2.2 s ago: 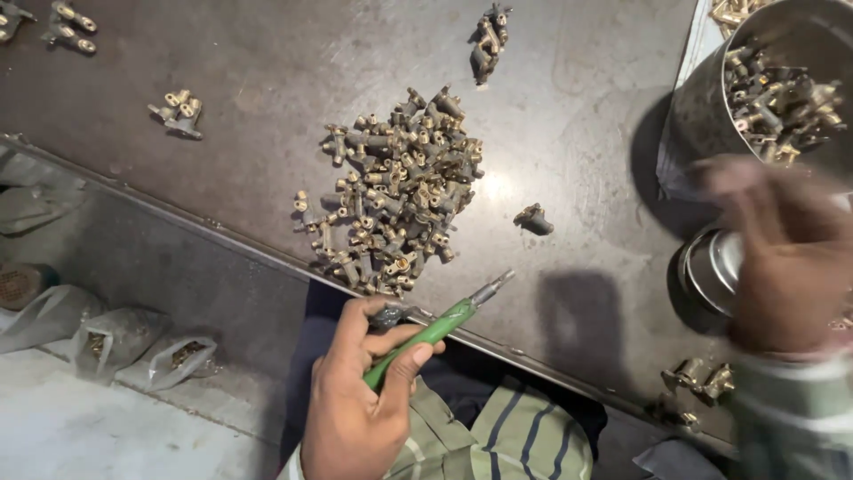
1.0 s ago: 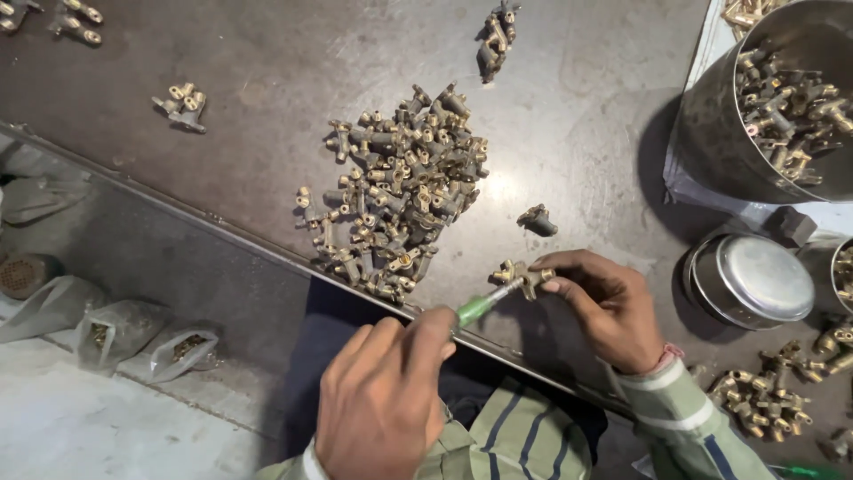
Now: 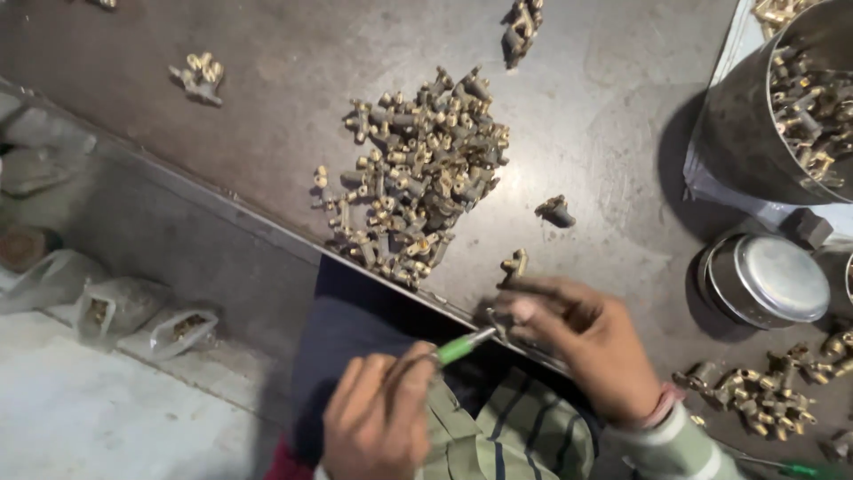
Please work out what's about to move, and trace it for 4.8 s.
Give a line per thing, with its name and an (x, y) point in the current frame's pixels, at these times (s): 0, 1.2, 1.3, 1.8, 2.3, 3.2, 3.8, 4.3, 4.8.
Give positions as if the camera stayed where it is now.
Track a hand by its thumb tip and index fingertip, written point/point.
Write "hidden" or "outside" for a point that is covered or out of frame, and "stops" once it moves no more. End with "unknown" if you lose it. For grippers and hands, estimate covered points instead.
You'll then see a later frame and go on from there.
green-handled tool: (450, 352) (504, 364) (518, 374) (592, 408) (593, 407) (521, 345) (593, 406) (595, 401) (502, 303)
brass valve fitting: (504, 320) (543, 393) (563, 372) (613, 377) (614, 381) (578, 332) hidden hidden hidden
left hand: (414, 369)/(421, 350) (491, 365)/(494, 312) (513, 372)/(509, 308) (495, 374)/(518, 301) (475, 355)/(525, 301) (503, 372)/(463, 299) (513, 349)/(538, 270) (506, 361)/(524, 289) (487, 338)/(452, 282)
right hand: (527, 307)/(509, 286) (542, 351)/(505, 322) (549, 346)/(526, 339) (570, 383)/(556, 333) (567, 389)/(555, 336) (547, 314)/(526, 289) (575, 371)/(553, 334) (582, 359)/(552, 328) (541, 303)/(526, 276)

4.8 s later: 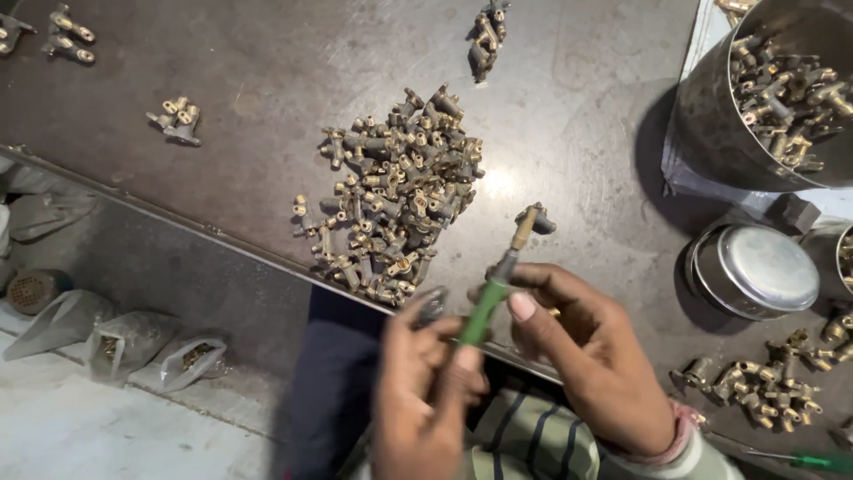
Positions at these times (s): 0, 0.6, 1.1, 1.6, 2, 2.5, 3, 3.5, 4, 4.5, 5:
green-handled tool: (482, 313) (457, 315) (447, 328) (465, 317) (467, 313) (464, 323) (473, 330) (481, 306) (493, 319) (497, 357) (479, 324)
brass valve fitting: hidden (550, 273) (548, 283) (548, 265) (550, 268) (545, 271) (597, 245) (546, 267) (561, 273) (582, 287) (711, 194)
left hand: (469, 351)/(433, 296) (420, 346)/(426, 293) (416, 335)/(404, 283) (440, 338)/(421, 283) (444, 335)/(425, 306) (457, 335)/(439, 298) (464, 346)/(446, 300) (439, 327)/(445, 305) (465, 338)/(459, 303) (481, 353)/(497, 315) (469, 334)/(438, 275)
right hand: (519, 311)/(506, 284) (574, 272)/(541, 234) (573, 295)/(551, 264) (579, 260)/(559, 239) (583, 240)/(551, 223) (576, 266)/(553, 251) (629, 240)/(602, 231) (578, 261)/(552, 249) (585, 274)/(562, 261) (611, 287)/(583, 270) (746, 182)/(710, 188)

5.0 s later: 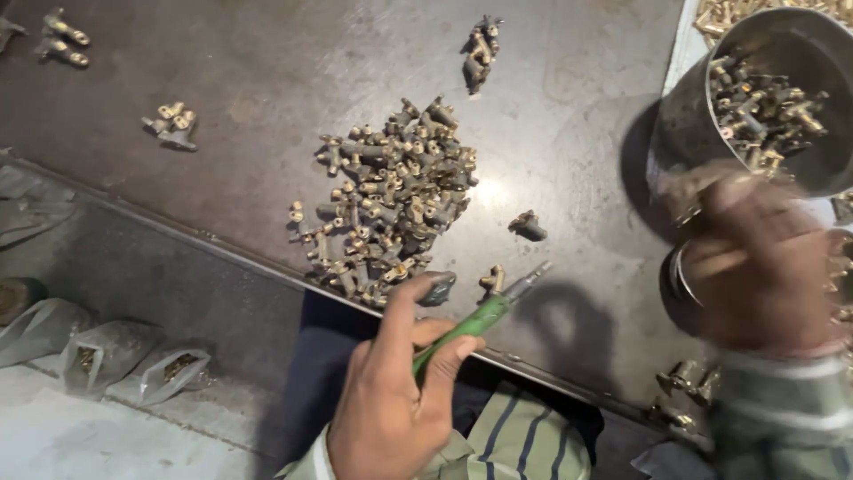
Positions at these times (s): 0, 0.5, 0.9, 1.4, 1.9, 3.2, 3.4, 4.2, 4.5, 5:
green-handled tool: (473, 324) (395, 317) (374, 323) (376, 322) (439, 325) (375, 371) (416, 362) (578, 392) (569, 401) (573, 399)
brass valve fitting: hidden hidden hidden (441, 208) (503, 266) (415, 327) (457, 314) hidden hidden hidden
left hand: (464, 334)/(432, 277) (391, 340)/(357, 277) (370, 343)/(330, 280) (370, 345)/(331, 294) (432, 346)/(408, 298) (366, 381)/(348, 342) (404, 373)/(380, 329) (462, 373)/(443, 289) (469, 360)/(478, 289) (469, 360)/(491, 299)
right hand: (722, 189)/(689, 194) (554, 262)/(551, 246) (664, 186)/(655, 181) (459, 219)/(449, 198) (514, 289)/(515, 277) (481, 314)/(476, 284) (456, 323)/(442, 295) (561, 346)/(537, 316) (556, 367)/(530, 331) (568, 358)/(533, 328)

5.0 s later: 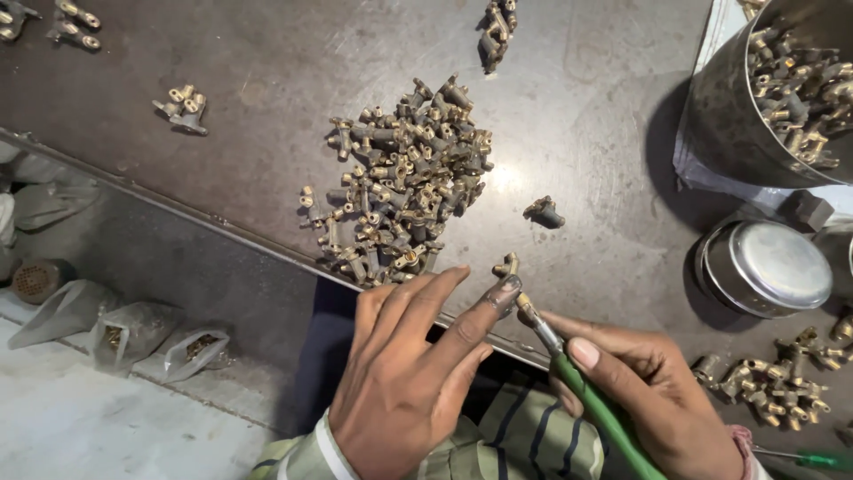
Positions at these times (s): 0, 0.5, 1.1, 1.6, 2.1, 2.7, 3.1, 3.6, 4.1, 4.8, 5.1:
green-handled tool: (586, 396) (580, 387) (467, 324) (466, 316) (461, 317) (491, 331) (476, 330) (466, 319) (489, 350) (473, 329) (445, 318)
brass valve fitting: hidden hidden (583, 256) (546, 279) (544, 280) (556, 272) (609, 234) (557, 270) (570, 293) (564, 281) hidden
left hand: (478, 355)/(501, 293) (483, 379)/(493, 304) (436, 344)/(418, 311) (423, 343)/(417, 313) (404, 328)/(415, 321) (460, 349)/(462, 325) (457, 343)/(440, 299) (449, 334)/(431, 301) (464, 362)/(468, 324) (462, 344)/(441, 305) (441, 337)/(409, 296)
right hand: (582, 354)/(545, 321) (575, 338)/(526, 308) (623, 235)/(587, 227) (574, 263)/(551, 256) (568, 270)/(551, 260) (577, 264)/(558, 257) (650, 222)/(619, 227) (576, 277)/(560, 266) (597, 286)/(576, 274) (594, 274)/(574, 261) (744, 195)/(727, 191)

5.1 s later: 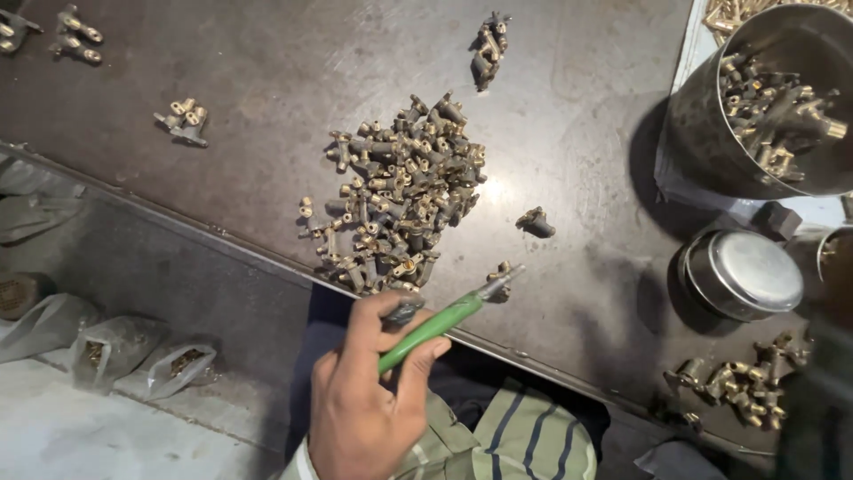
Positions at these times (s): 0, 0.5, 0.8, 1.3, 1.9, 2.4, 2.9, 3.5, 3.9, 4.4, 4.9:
green-handled tool: (440, 323) (388, 320) (381, 329) (458, 325) (379, 392) (438, 358) (420, 396) (448, 364) (520, 334) (603, 363) (610, 363)
brass valve fitting: (500, 280) (500, 280) (499, 281) (513, 275) (442, 334) (492, 297) (488, 341) (524, 275) hidden hidden hidden
left hand: (436, 341)/(404, 301) (388, 325)/(353, 298) (377, 338)/(343, 311) (450, 348)/(431, 312) (372, 397)/(345, 382) (430, 372)/(403, 323) (410, 408)/(381, 367) (430, 370)/(415, 318) (493, 337)/(470, 267) (487, 303)/(502, 215) (450, 300)/(505, 226)
right hand: (714, 204)/(698, 201) (540, 238)/(542, 220) (512, 308)/(494, 280) (531, 298)/(529, 278) (510, 311)/(499, 294) (493, 295)/(483, 265) (537, 301)/(508, 270) (543, 258)/(520, 238) (538, 289)/(512, 267) (564, 307)/(535, 275) (575, 295)/(533, 272)

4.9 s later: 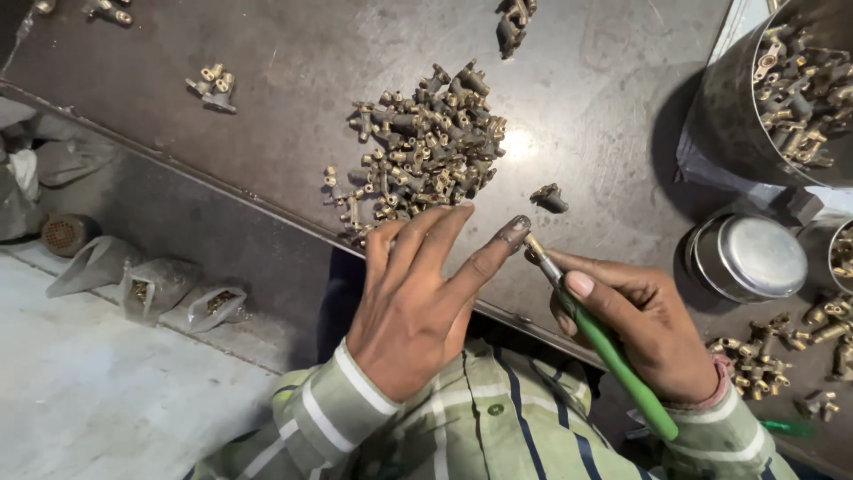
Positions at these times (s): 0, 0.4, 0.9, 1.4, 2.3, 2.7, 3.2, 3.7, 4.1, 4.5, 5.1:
green-handled tool: (602, 344) (615, 346) (541, 288) (465, 271) (464, 286) (475, 278) (482, 277) (475, 282) (465, 283) (488, 274) (462, 292)
brass valve fitting: hidden hidden hidden (565, 217) (556, 245) (548, 223) (546, 228) (553, 229) (549, 232) (549, 235) (548, 249)
left hand: (465, 284)/(518, 228) (474, 297)/(534, 248) (499, 313)/(463, 221) (437, 293)/(432, 268) (439, 293)/(417, 250) (447, 290)/(440, 260) (454, 297)/(447, 260) (465, 293)/(450, 247) (456, 294)/(438, 255) (465, 294)/(462, 268) (451, 300)/(428, 260)
right hand: (579, 283)/(543, 257) (597, 277)/(548, 256) (548, 233)/(525, 219) (600, 200)/(569, 196) (601, 251)/(572, 212) (570, 224)/(554, 211) (570, 213)/(552, 208) (573, 215)/(546, 201) (559, 242)/(546, 227) (580, 224)/(559, 215) (560, 251)/(548, 238)

